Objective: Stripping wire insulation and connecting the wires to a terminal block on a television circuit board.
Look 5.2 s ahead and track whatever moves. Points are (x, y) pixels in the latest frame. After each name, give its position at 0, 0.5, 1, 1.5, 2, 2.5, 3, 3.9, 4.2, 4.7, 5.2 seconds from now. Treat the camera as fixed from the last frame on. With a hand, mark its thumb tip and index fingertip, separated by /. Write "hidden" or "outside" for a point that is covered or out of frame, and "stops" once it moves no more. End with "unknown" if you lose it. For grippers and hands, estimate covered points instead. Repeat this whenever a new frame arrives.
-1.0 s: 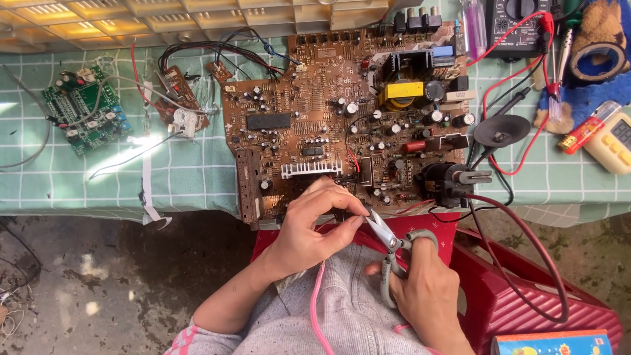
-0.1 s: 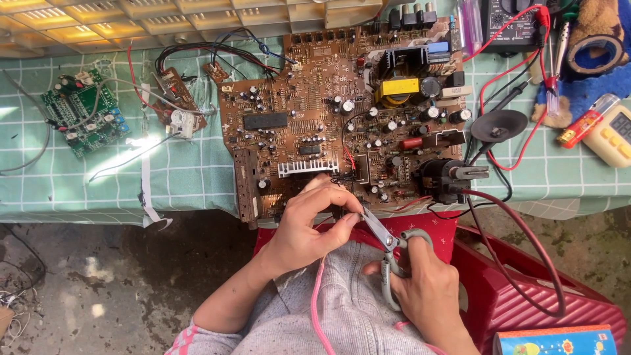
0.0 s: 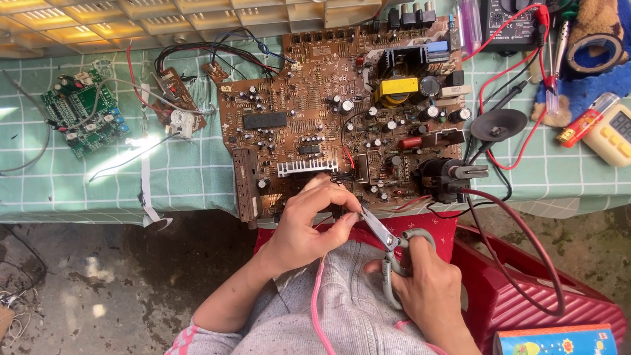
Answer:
thin yellowish wire: (357, 216) (354, 215) (352, 215) (346, 222) (344, 222) (344, 224) (345, 224) (346, 224) (345, 223) (345, 224) (340, 226)
left hand: (354, 218)/(354, 214) (351, 216)/(353, 213) (348, 216)/(351, 211) (354, 210)/(355, 206) (350, 205)/(352, 212) (344, 203)/(349, 209) (346, 203)/(350, 209) (346, 203)/(352, 206) (345, 202)/(350, 206) (345, 202)/(351, 205) (361, 216)/(346, 205)
right hand: (368, 266)/(413, 262) (366, 273)/(407, 264) (361, 278)/(401, 267) (368, 276)/(408, 260) (365, 262)/(416, 252) (361, 256)/(415, 256) (364, 256)/(416, 261) (364, 263)/(413, 248) (363, 258)/(417, 252) (366, 259)/(421, 267) (367, 260)/(420, 267)

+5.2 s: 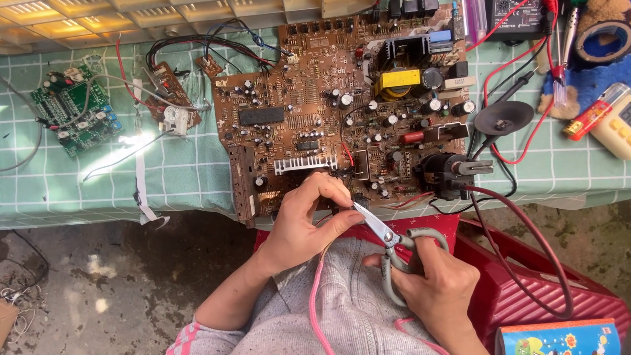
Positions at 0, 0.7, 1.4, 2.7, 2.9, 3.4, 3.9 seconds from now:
grey-handled scissors: (391, 240) (392, 239) (396, 242) (374, 250) (371, 251) (367, 253) (364, 253)
thin yellowish wire: (339, 227) (339, 227) (340, 230) (326, 221) stops
left hand: (361, 217)/(346, 205) (362, 217)/(344, 207) (358, 213)/(347, 202) (315, 225)/(302, 206) (308, 224)/(288, 208) (304, 224)/(277, 216) (284, 253)/(300, 223)
right hand: (368, 260)/(422, 267) (369, 257)/(421, 264) (370, 264)/(408, 261) (356, 285)/(383, 261) (353, 287)/(381, 263) (348, 289)/(374, 262) (349, 286)/(370, 266)

